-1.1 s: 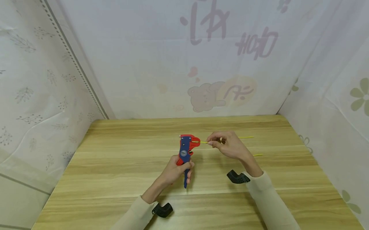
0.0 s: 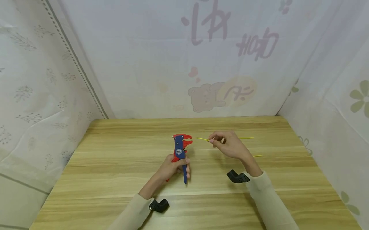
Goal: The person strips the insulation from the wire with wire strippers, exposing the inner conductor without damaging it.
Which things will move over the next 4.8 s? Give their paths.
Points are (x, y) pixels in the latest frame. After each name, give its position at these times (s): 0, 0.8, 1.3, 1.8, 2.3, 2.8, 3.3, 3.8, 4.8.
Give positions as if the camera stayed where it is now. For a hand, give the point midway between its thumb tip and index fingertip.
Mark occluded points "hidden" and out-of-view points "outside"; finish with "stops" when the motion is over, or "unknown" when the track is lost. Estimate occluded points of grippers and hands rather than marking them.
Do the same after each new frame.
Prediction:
yellow wire: (217, 142) (220, 140) (228, 141) (235, 144) (239, 145) (243, 148) (246, 148) (246, 148) (241, 145)
right hand: (205, 143) (210, 141) (218, 141) (227, 145) (234, 146) (237, 148) (240, 147) (241, 147) (238, 141)

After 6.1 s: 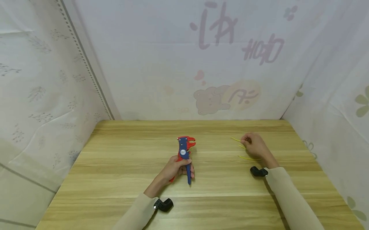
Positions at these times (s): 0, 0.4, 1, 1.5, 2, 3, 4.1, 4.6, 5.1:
yellow wire: (242, 141) (245, 140) (244, 138) (240, 138) (238, 138) (233, 139) (225, 141) (223, 142) (218, 144)
left hand: (189, 163) (189, 163) (189, 164) (189, 164) (189, 163) (191, 163) (193, 164) (195, 164) (196, 166)
right hand: (239, 142) (241, 141) (240, 137) (235, 138) (232, 138) (226, 139) (218, 142) (215, 143) (212, 145)

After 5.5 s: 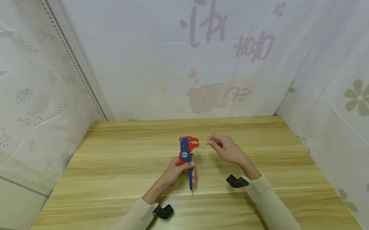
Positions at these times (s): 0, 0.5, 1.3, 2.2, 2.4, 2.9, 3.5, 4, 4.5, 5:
red and blue wire stripper: (184, 156) (184, 156) (184, 156) (183, 156) (183, 156) (185, 156) (182, 154) (181, 154) (179, 154) (177, 153)
yellow wire: (210, 142) (209, 143) (209, 143) (208, 143) (209, 143) (210, 144) (210, 145) (213, 142) (219, 140) (223, 138)
left hand: (191, 165) (191, 166) (190, 168) (190, 168) (190, 168) (191, 168) (188, 167) (188, 164) (185, 162) (184, 162)
right hand: (204, 144) (204, 144) (203, 145) (202, 146) (202, 146) (203, 145) (203, 146) (205, 142) (209, 140) (213, 137)

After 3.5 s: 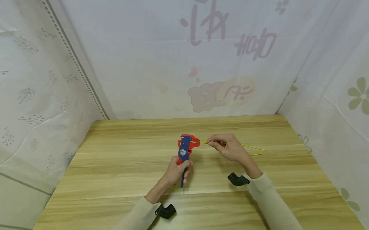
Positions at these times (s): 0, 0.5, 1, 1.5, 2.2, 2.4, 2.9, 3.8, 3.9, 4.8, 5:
red and blue wire stripper: (183, 153) (182, 153) (180, 153) (178, 152) (178, 152) (178, 152) (179, 152) (178, 151) (177, 151) (170, 148) (168, 147)
yellow wire: (211, 144) (214, 141) (220, 139) (224, 137) (231, 133) (232, 133) (236, 133) (241, 135) (242, 135) stops
left hand: (189, 166) (189, 163) (187, 161) (185, 161) (185, 160) (185, 160) (185, 160) (184, 160) (184, 159) (173, 153) (172, 152)
right hand: (204, 145) (206, 141) (210, 139) (214, 137) (224, 133) (225, 132) (228, 132) (236, 134) (237, 134) (238, 136) (239, 137)

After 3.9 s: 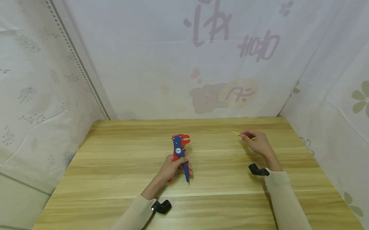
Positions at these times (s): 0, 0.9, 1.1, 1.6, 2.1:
red and blue wire stripper: (178, 152) (171, 149) (169, 148) (165, 151) (162, 152)
left hand: (185, 160) (174, 154) (173, 153) (166, 153) (161, 155)

